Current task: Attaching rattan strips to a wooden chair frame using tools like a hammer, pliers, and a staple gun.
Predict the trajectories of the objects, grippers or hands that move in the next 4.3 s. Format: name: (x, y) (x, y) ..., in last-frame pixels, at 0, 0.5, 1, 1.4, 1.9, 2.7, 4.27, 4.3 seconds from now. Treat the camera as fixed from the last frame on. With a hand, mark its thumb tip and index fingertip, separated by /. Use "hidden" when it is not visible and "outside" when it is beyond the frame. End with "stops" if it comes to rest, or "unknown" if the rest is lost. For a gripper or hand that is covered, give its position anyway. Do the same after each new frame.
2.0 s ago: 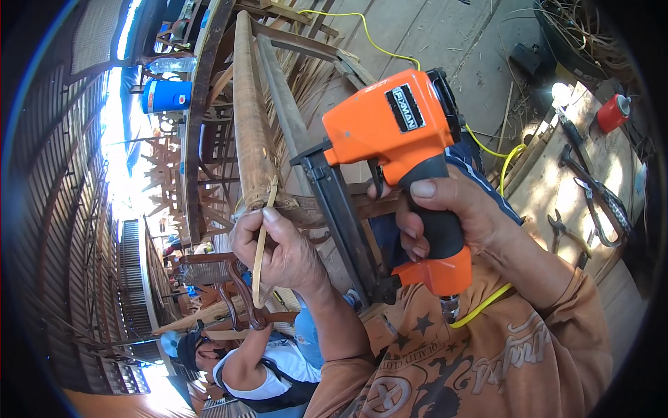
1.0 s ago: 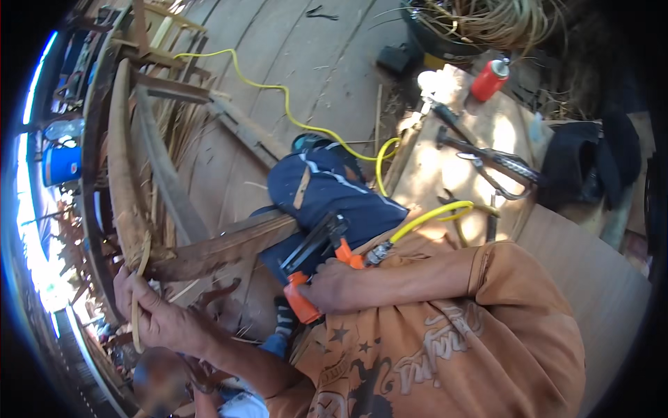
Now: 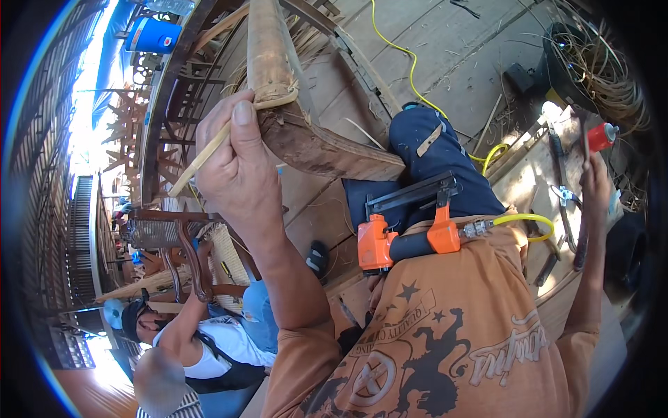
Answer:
hammer with black grip: (587, 178) (427, 162) (366, 189) (382, 187) (375, 172) (561, 182) (544, 201) (544, 201)
thin rattan strip: (214, 144) (208, 137) (206, 135) (206, 129) (206, 136) (196, 101) (204, 126) (206, 126)
wooden chair frame: (292, 78) (292, 78) (292, 78) (292, 78) (292, 78) (292, 69) (286, 66) (287, 66)
left hand: (244, 106)/(246, 99) (239, 96)/(247, 94) (236, 93)/(245, 91) (235, 90)/(246, 88) (238, 96)/(246, 94) (248, 71)/(258, 78) (242, 91)/(265, 91) (244, 93)/(267, 92)
right hand: (587, 164)/(584, 152) (413, 153)/(396, 189) (344, 182)/(332, 226) (347, 179)/(337, 216) (349, 181)/(358, 208) (568, 188)/(575, 183) (368, 143)/(370, 144) (358, 124)/(361, 126)

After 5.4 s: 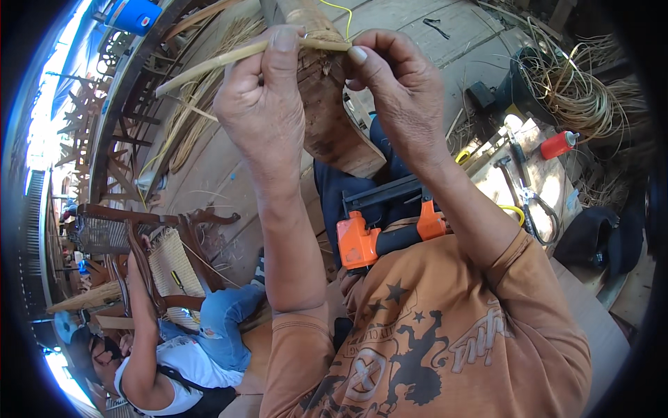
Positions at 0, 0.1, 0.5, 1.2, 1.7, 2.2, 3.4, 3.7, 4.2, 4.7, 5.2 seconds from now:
thin rattan strip: (230, 57) (224, 55) (224, 52) (211, 24) (200, 33) (213, 55) (237, 82) (231, 89) (218, 89) (213, 91) (213, 76)
wooden chair frame: (322, 57) (321, 59) (325, 65) (298, 31) (293, 25) (296, 27) (299, 43) (294, 44) (294, 51) (301, 47) (309, 47)
left hand: (288, 34)/(292, 34) (290, 32)/(293, 32) (281, 21)/(293, 23) (300, 27)/(311, 27) (293, 27)/(299, 28) (279, 35)/(289, 38) (269, 64)/(269, 55) (264, 65)/(266, 59) (255, 57)/(263, 57) (272, 50)/(274, 51) (267, 51)/(272, 49)
right hand: (355, 54)/(352, 51) (355, 55)/(352, 52) (352, 29)/(353, 42) (405, 197)/(402, 186) (374, 97)/(371, 110) (338, 46)/(341, 70) (334, 77)/(332, 54) (336, 76)/(334, 52) (346, 61)/(335, 49) (336, 48)/(329, 47) (317, 60)/(334, 43)

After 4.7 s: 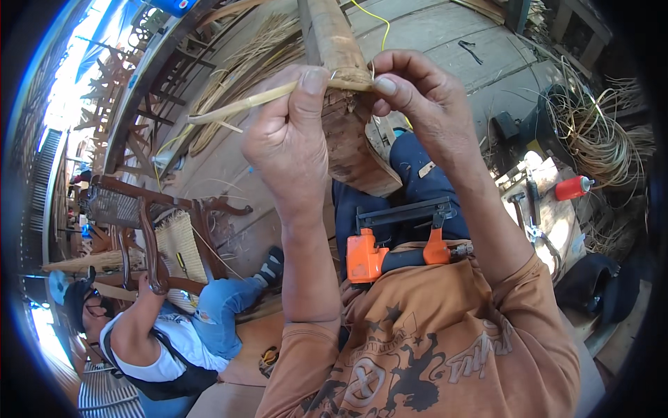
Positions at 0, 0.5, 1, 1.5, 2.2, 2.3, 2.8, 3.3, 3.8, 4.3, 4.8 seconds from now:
orange pneumatic staple gun: (395, 248) (395, 248) (395, 248) (390, 247) (506, 222) (562, 148) outside (417, 4) outside (369, 255) (365, 253)
thin rattan strip: (250, 101) (252, 85) (290, 49) (245, 14) (240, 25) (241, 21) (252, 25) (254, 26) (246, 24) (290, 40) (283, 57)
wooden chair frame: (339, 63) (347, 64) (359, 85) (340, 53) (329, 40) stops
left hand: (315, 72)/(315, 69) (309, 70)/(314, 68) (317, 55)/(332, 50) (340, 52)/(351, 57) (339, 56)/(354, 52) (340, 56)/(355, 52) (342, 57)/(361, 55) (336, 58)/(357, 52) (342, 56)/(361, 52) (332, 61)/(337, 46) (298, 73)/(292, 54)
right hand: (376, 78)/(370, 73) (356, 85)/(374, 69) (350, 83)/(373, 67) (400, 269)/(394, 236) (514, 324)/(503, 239) (589, 285)/(560, 181) outside/(482, 16) outside/(455, 38) unknown

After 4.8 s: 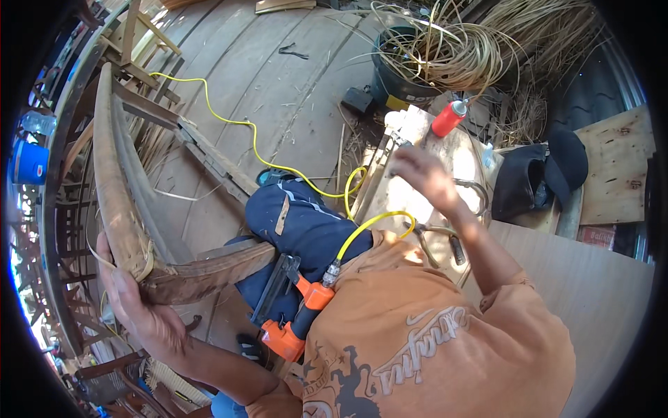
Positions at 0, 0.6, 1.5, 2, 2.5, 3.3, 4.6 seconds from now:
orange pneumatic staple gun: (292, 308) (292, 308) (292, 308) (292, 308) (292, 308) (291, 322) (227, 276)
metal cutting pliers: (472, 195) (450, 194) (79, 275) (171, 162) (470, 188) (441, 188) (441, 188)
thin rattan strip: (99, 256) (94, 255) (61, 272) (73, 334) (91, 359) (99, 358) (92, 346)
wooden chair frame: (146, 193) (138, 208) (137, 239) stops
left hand: (111, 274)/(106, 234) (88, 307)/(105, 236) (80, 283)/(84, 266) (85, 336)/(81, 324) (122, 338)/(117, 338) (129, 336)/(128, 342) (121, 332)/(126, 340)
right hand: (398, 176)/(395, 168) (457, 208)/(450, 180) (163, 190)/(138, 157) (243, 142)/(247, 117) (472, 190)/(480, 174) (304, 338)/(292, 329) (253, 307)/(225, 285)

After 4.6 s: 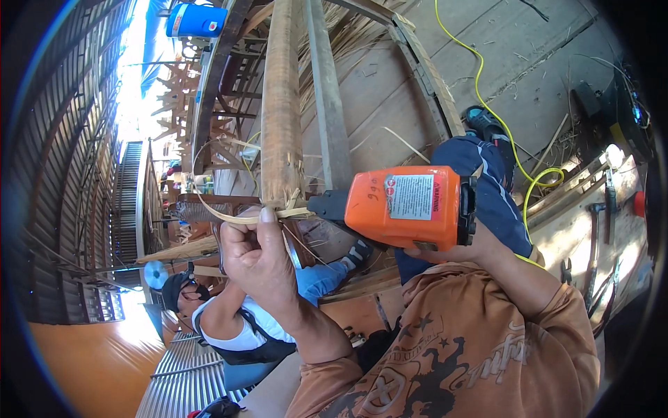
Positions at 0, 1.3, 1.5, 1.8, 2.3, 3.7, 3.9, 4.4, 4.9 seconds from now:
thin rattan strip: (214, 212) (226, 198) (226, 197) (226, 197) (224, 193) (224, 186) (214, 183) (211, 182) (222, 180)
left hand: (258, 210)/(258, 218) (284, 215)/(279, 218) (285, 218)/(281, 220) (283, 217)/(279, 219) (280, 216)/(271, 217) (278, 217)/(274, 219) (258, 212)/(259, 211) (255, 205)/(261, 224) (266, 209)/(265, 216)

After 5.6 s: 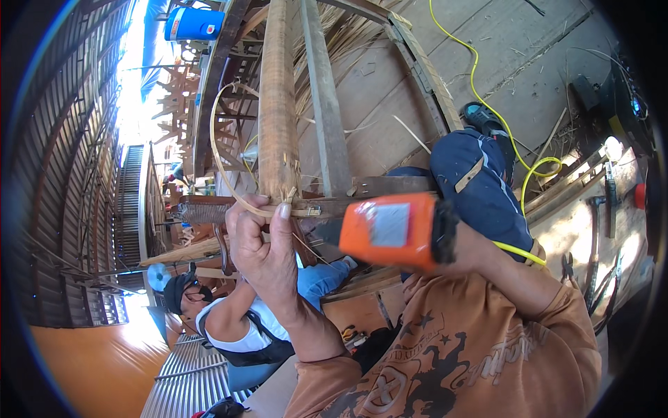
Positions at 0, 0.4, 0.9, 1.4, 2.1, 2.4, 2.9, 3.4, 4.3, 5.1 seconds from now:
orange pneumatic staple gun: (391, 233) (423, 257) (434, 269) stops
hammer with black grip: (594, 249) (594, 249) (594, 249) (593, 260) (363, 346) (371, 344) (372, 321) (369, 237) (383, 256) (369, 268)
thin rattan strip: (224, 180) (230, 176) (229, 165) (244, 171) (259, 168) (258, 165) (252, 168) (249, 169) (248, 180) (246, 177)
left hand: (281, 207)/(275, 221) (280, 198)/(273, 200) (279, 190)/(275, 180) (295, 198)/(284, 196) (304, 189)/(288, 189) (306, 189)/(290, 190) (302, 189)/(287, 189) (301, 191)/(291, 184) (297, 197)/(293, 189) (297, 194)/(289, 194)
right hand: (400, 266)/(389, 241) (408, 294)/(396, 256) (513, 267)/(514, 249) (595, 267)/(603, 260) (364, 302)/(362, 295) (359, 299)/(368, 301) (362, 292)/(372, 292) (347, 212)/(360, 220) (360, 267)/(361, 262) (360, 279)/(361, 277)

